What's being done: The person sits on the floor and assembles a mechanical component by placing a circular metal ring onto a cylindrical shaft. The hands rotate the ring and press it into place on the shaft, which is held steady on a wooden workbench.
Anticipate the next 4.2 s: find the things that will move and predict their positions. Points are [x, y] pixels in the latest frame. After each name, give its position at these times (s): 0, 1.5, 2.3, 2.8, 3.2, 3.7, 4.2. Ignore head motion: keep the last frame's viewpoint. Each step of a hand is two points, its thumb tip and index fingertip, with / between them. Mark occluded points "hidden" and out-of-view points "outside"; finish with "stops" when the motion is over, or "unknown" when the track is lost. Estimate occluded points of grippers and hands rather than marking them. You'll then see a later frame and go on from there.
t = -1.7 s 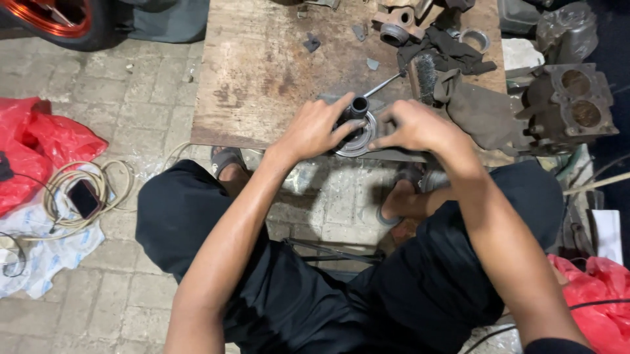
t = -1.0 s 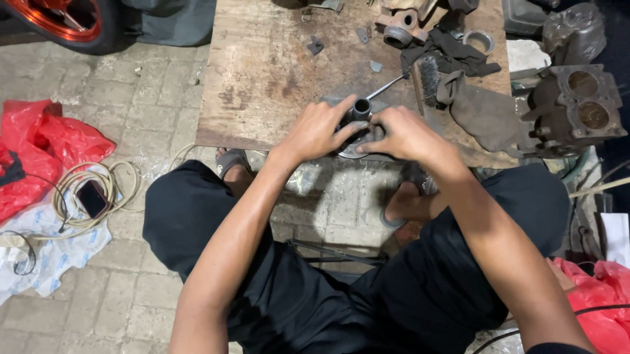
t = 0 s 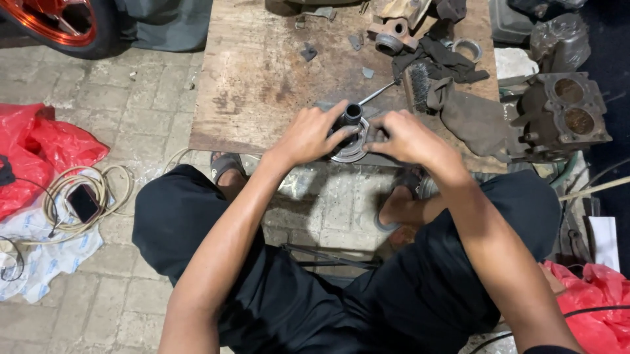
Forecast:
small gray sandpaper piece: [379, 136] [384, 142] [370, 142] [359, 145] [363, 144] [371, 140] [376, 138]
right hand: [370, 149]/[376, 143] [370, 152]/[370, 143] [361, 156]/[363, 147] [349, 162]/[353, 153] [356, 159]/[360, 149] [361, 157]/[366, 148] [362, 156]/[374, 150]

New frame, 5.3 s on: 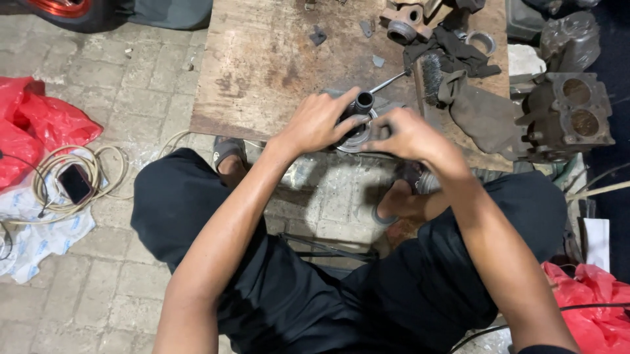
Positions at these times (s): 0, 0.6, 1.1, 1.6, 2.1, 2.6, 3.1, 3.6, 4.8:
small gray sandpaper piece: [381, 132] [374, 132] [364, 135] [373, 130] [383, 128] [378, 129] [365, 133] [363, 135] [388, 128]
right hand: [368, 147]/[378, 145] [361, 147]/[372, 143] [351, 151]/[363, 142] [361, 149]/[373, 140] [372, 146]/[385, 143] [367, 145]/[378, 143] [349, 151]/[366, 142] [352, 150]/[364, 147] [377, 139]/[375, 131]

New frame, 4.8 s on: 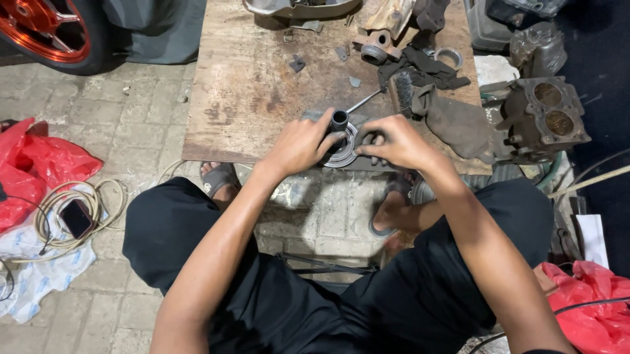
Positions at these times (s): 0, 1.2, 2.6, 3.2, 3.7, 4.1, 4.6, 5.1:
small gray sandpaper piece: [371, 141] [369, 141] [354, 151] [369, 142] [367, 141] [366, 142] [355, 151] [354, 149]
right hand: [361, 152]/[359, 145] [362, 156]/[361, 147] [348, 164]/[346, 155] [364, 155]/[361, 148] [363, 156]/[361, 150] [361, 157]/[361, 147] [353, 165]/[353, 155] [351, 165]/[353, 153]

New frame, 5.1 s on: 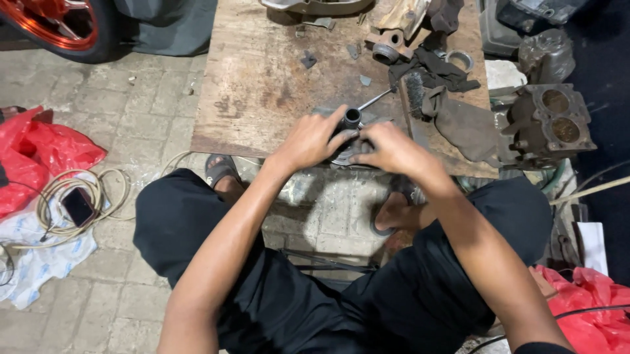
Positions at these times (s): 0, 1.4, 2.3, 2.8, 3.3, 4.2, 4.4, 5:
small gray sandpaper piece: [362, 148] [379, 138] [366, 146] [361, 147] [366, 142] [368, 141] [369, 139] [365, 142]
right hand: [359, 163]/[361, 151] [370, 157]/[376, 148] [360, 161]/[366, 150] stops

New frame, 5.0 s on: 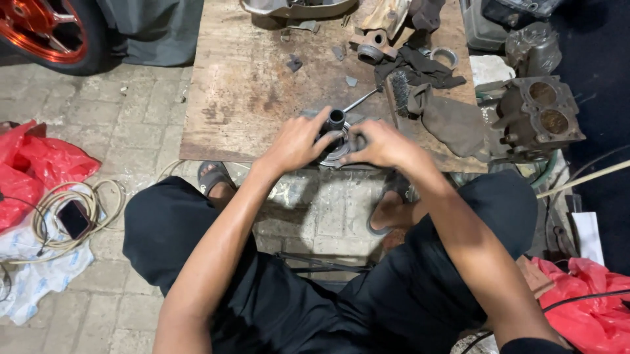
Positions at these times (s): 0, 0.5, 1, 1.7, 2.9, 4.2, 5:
right hand: [344, 161]/[356, 150] [346, 159]/[360, 147] [345, 160]/[357, 146] [352, 157]/[366, 145] [349, 157]/[355, 142] [357, 154]/[356, 148] [345, 162]/[349, 152]

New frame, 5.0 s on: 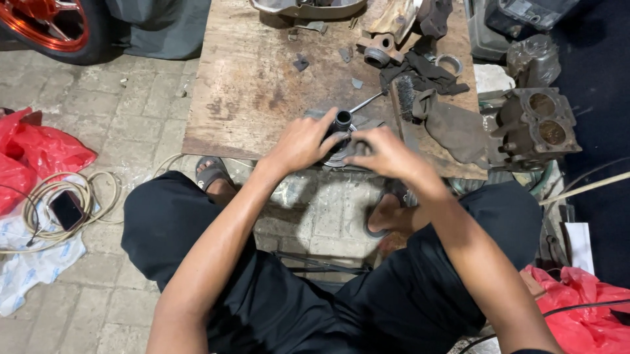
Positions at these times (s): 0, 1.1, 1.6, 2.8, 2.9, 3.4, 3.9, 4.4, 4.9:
right hand: [349, 164]/[353, 154] [358, 160]/[366, 152] [349, 163]/[357, 154] [355, 159]/[364, 153] [339, 168]/[350, 162] [342, 168]/[353, 161] [353, 168]/[358, 156] [353, 160]/[366, 155] [352, 159]/[366, 153]

